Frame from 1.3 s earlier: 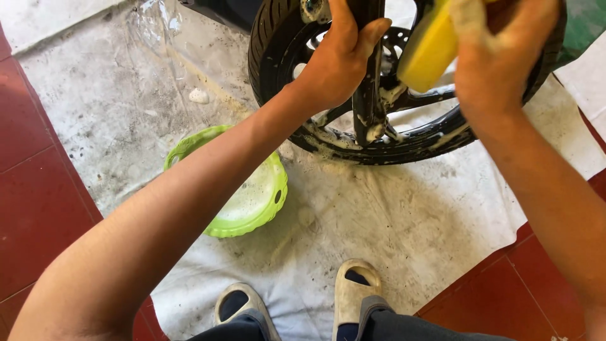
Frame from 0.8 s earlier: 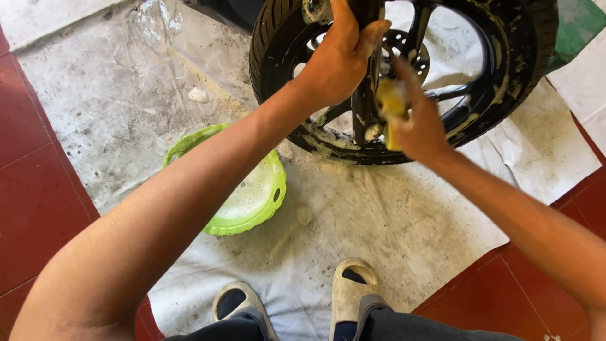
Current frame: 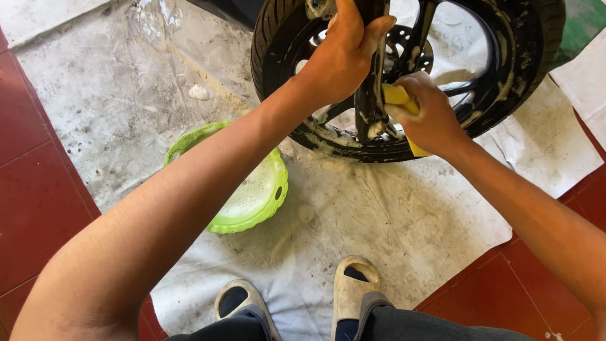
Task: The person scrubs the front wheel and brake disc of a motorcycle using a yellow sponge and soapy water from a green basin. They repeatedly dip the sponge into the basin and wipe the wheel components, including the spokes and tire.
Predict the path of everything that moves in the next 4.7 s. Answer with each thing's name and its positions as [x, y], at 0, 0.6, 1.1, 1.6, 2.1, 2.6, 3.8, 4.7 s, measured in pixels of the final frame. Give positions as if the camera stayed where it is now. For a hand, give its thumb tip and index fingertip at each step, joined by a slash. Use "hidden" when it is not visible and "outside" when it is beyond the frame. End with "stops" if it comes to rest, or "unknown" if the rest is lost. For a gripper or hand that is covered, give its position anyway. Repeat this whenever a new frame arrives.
yellow sponge: [405, 116] [404, 120] [403, 128] [394, 119] [395, 124] [396, 128] [410, 120] [390, 123]
left hand: [387, 20]/[373, 6] [385, 19]/[373, 16] [383, 18]/[370, 17] [378, 14]/[369, 30] [376, 22]/[375, 31] [375, 17]/[379, 30] [372, 30]/[366, 47] [370, 26]/[366, 44]
right hand: [383, 110]/[384, 99] [368, 115]/[375, 105] [368, 114]/[380, 108] [373, 101]/[386, 89] [368, 118]/[384, 79] [364, 122]/[381, 110] [369, 127]/[386, 98] [364, 120]/[372, 96]

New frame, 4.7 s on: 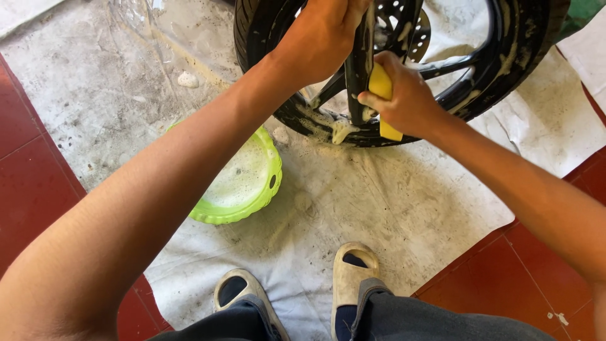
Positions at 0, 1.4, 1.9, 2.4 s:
yellow sponge: [385, 99] [351, 154] [370, 145] [361, 117]
right hand: [358, 98]/[366, 71] [352, 126]/[360, 118] [381, 133]/[405, 136] [367, 112]/[381, 112]

